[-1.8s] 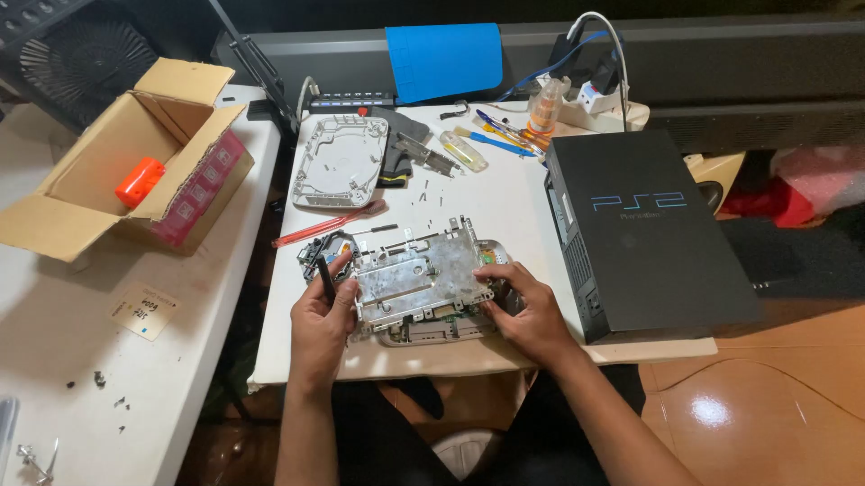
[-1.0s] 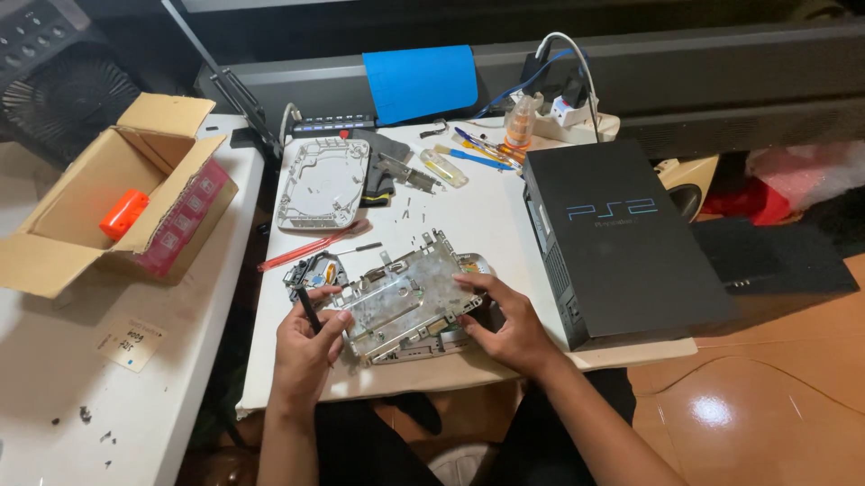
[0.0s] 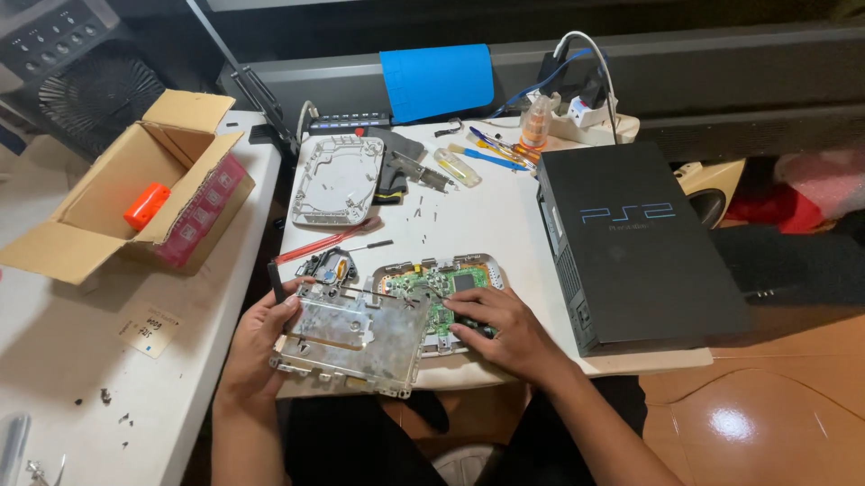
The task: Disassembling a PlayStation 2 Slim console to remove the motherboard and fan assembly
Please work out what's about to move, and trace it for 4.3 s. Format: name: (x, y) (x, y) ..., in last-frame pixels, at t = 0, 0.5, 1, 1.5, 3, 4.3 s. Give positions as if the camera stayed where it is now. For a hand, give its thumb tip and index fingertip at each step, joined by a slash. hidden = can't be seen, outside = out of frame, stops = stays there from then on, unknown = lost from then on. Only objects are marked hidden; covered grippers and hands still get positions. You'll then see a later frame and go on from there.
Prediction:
silver metal shield plate: (351, 337) (358, 287) (385, 346) (330, 180) stops
black screwdriver: (277, 283) (272, 273) (331, 278) (269, 213) (391, 282) (380, 291)
green motherboard: (446, 297) (446, 297) (446, 297) (446, 297) (446, 297) (422, 312)
white console bottom shell: (443, 305) (443, 305) (443, 305) (443, 305) (443, 305) (425, 314)
left hand: (298, 301)/(309, 281) (300, 277)/(301, 258) (342, 299)/(348, 278) (295, 211)/(283, 211) (398, 282)/(395, 280) (374, 300)/(386, 282)
right hand: (452, 327)/(443, 309) (456, 321)/(446, 297) (459, 318)/(450, 279) (463, 312)/(451, 282) (452, 344)/(454, 328) (463, 323)/(461, 305)

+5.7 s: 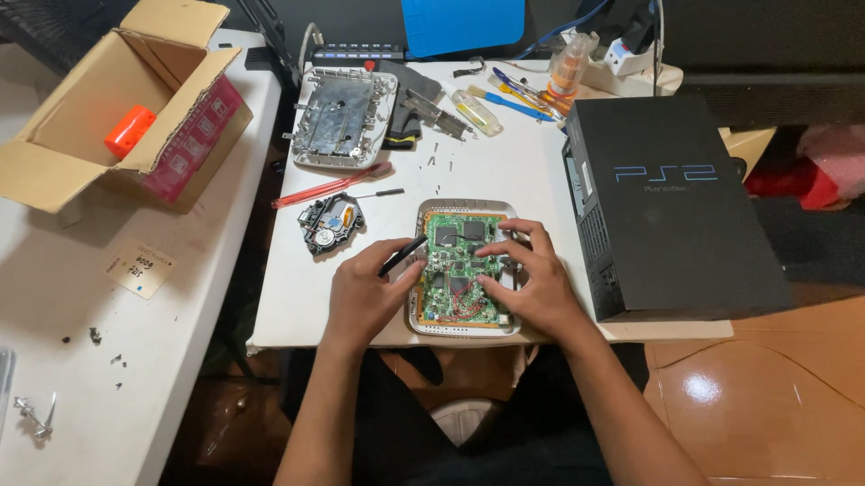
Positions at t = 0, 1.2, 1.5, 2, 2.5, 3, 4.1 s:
left hand: (416, 261)/(413, 242) (412, 260)/(414, 251) (412, 259)/(414, 248) (415, 253)/(416, 246) (426, 269)/(420, 244) (423, 282)/(427, 237) (418, 270)/(421, 245)
right hand: (482, 282)/(480, 254) (480, 283)/(479, 282) (482, 281)/(480, 281) (486, 276)/(483, 278) (469, 303)/(473, 273) (465, 329)/(470, 267) (465, 321)/(479, 289)

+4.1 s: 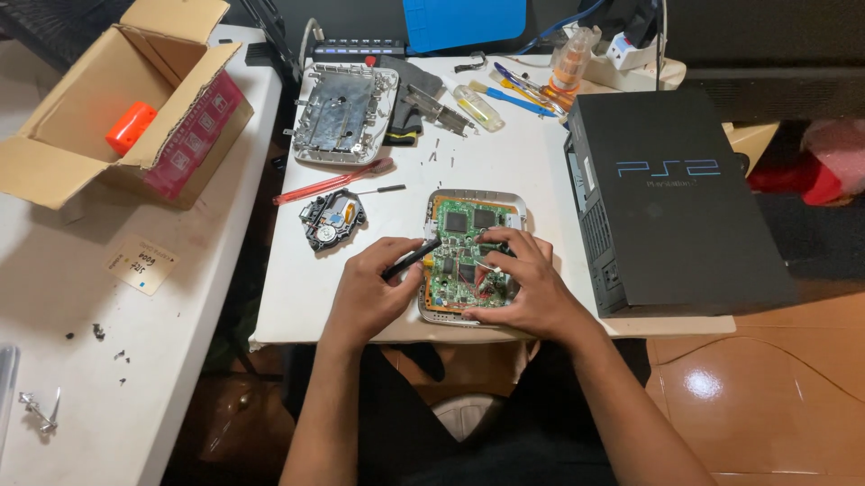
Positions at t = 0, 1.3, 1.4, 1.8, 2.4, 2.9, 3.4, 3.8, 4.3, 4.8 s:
black screwdriver: (411, 259) (414, 257) (411, 255) (409, 255) (405, 251) (383, 215) (388, 244) (439, 302) stops
green motherboard: (470, 258) (468, 254) (468, 255) (470, 255) (461, 260) (455, 266) (458, 257) (458, 251) stops
white console bottom shell: (472, 259) (469, 252) (470, 253) (470, 255) (464, 260) (456, 266) (459, 257) (460, 251) stops
short white cable with black sleeve: hidden (470, 234) (470, 234) (470, 234) (470, 234) (470, 234) (470, 234) (470, 234) (451, 222) (450, 202)
left hand: (421, 265)/(424, 240) (415, 267)/(426, 239) (414, 269)/(426, 237) (417, 267)/(424, 240) (416, 255)/(414, 228) (378, 247)/(383, 217) (394, 250)/(398, 224) (409, 262)/(425, 245) (429, 273)/(436, 255) (409, 241)/(404, 212)
right hand: (469, 317)/(482, 284) (490, 279)/(498, 218) (494, 278)/(498, 218) (490, 280)/(492, 226) (497, 256)/(486, 226) (485, 255)/(485, 244) (483, 239)/(478, 230) (482, 232)/(485, 230) (479, 220)/(480, 219) (479, 220)/(477, 215)

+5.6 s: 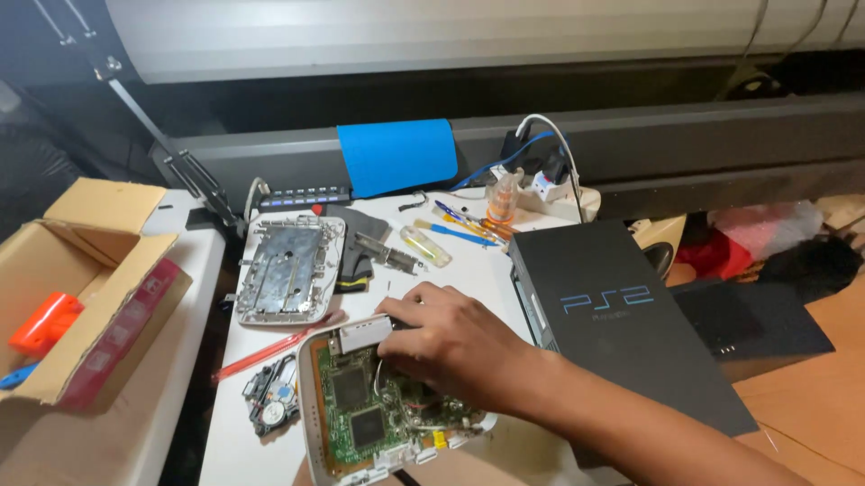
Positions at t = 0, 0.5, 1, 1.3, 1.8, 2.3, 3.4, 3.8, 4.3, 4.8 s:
green motherboard: (385, 398) (388, 353) (405, 354) (402, 355) (400, 355) (398, 355) stops
white console bottom shell: (385, 401) (387, 357) (405, 356) (403, 358) (399, 352) stops
short white cable with black sleeve: (380, 381) (393, 293) (383, 307) (378, 313) (378, 314) (376, 313) (444, 285) (466, 264) (465, 277) (459, 269)
left hand: (330, 354)/(405, 336) (377, 270)/(439, 263) (344, 295)/(407, 285) (324, 292)/(388, 282) (350, 310)/(379, 288) (348, 309)/(375, 292) (339, 329)/(349, 299) (330, 327)/(342, 299) (333, 329)/(347, 301) (340, 326)/(351, 298)
right hand: (390, 357)/(394, 354) (388, 308)/(387, 302) (399, 318)/(398, 319) (403, 319)/(398, 316) (406, 317)/(399, 313) (408, 310)/(399, 310) (423, 292)/(421, 286) (445, 287)/(440, 281) (441, 287)/(438, 282) (433, 281)/(427, 287)

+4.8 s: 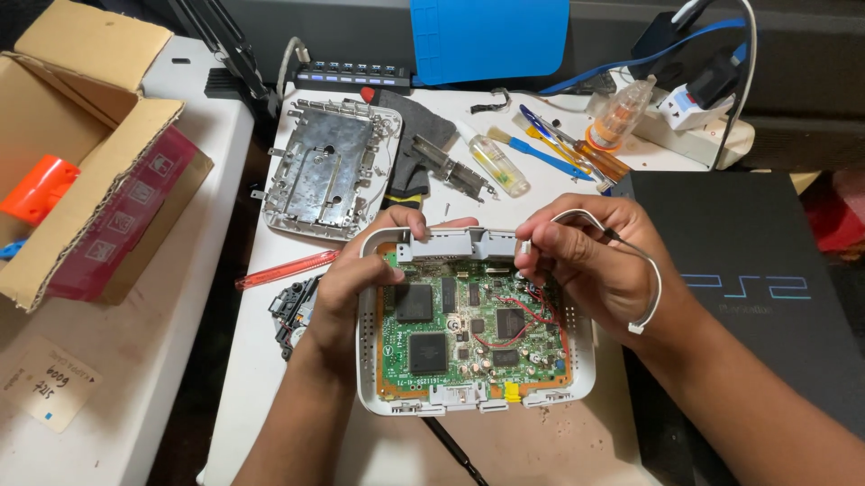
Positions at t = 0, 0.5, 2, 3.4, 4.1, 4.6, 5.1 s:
green motherboard: (473, 323) (492, 339) (461, 304) (454, 291) (455, 284) (434, 271) (433, 273)
white console bottom shell: (476, 321) (498, 336) (460, 302) (454, 290) (455, 283) (434, 270) (435, 272)
short white cable with black sleeve: (619, 240) (588, 247) hidden (527, 354) stops
left hand: (401, 276)/(420, 238) (436, 289)/(458, 256) (367, 275)/(399, 218) (390, 264)/(413, 217) (391, 267)/(412, 219) (353, 243)/(369, 200) (356, 243)/(373, 200)
right hand: (542, 233)/(525, 238) (511, 243)/(506, 235) (570, 195)/(587, 198) (513, 259)/(518, 252) (515, 240)/(515, 230) (495, 294)/(483, 276) (514, 285)/(509, 279)

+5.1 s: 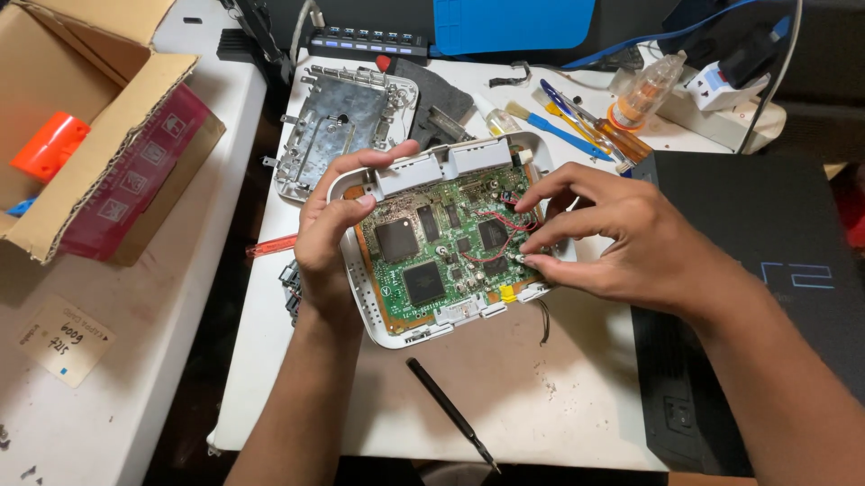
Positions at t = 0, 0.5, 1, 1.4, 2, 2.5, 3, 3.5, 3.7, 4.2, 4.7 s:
green motherboard: (449, 243) (447, 242) (447, 240) (445, 236) (458, 233) (467, 215) (460, 213) (498, 173) (574, 125) (639, 95) (618, 103)
white console bottom shell: (450, 242) (448, 240) (448, 238) (445, 233) (460, 230) (467, 215) (457, 230) (480, 242) (471, 242) (441, 220) (387, 166)
left hand: (371, 208)/(389, 164) (369, 205)/(388, 164) (364, 201)/(382, 160) (364, 198)/(384, 151) (380, 180)/(399, 164) (378, 181)/(392, 129) (349, 162)/(386, 146) (384, 169)/(419, 162) (384, 170)/(411, 162) (349, 161)/(376, 147) (307, 188)/(280, 139)
right hand: (530, 259)/(526, 253) (527, 264)/(519, 256) (525, 262)/(511, 246) (533, 251)/(521, 246) (499, 309)/(489, 258) (482, 291)/(483, 281) (493, 290)/(492, 264) (597, 187)/(578, 165) (699, 117)/(677, 100) (734, 89)/(708, 60) (699, 90)/(682, 78)

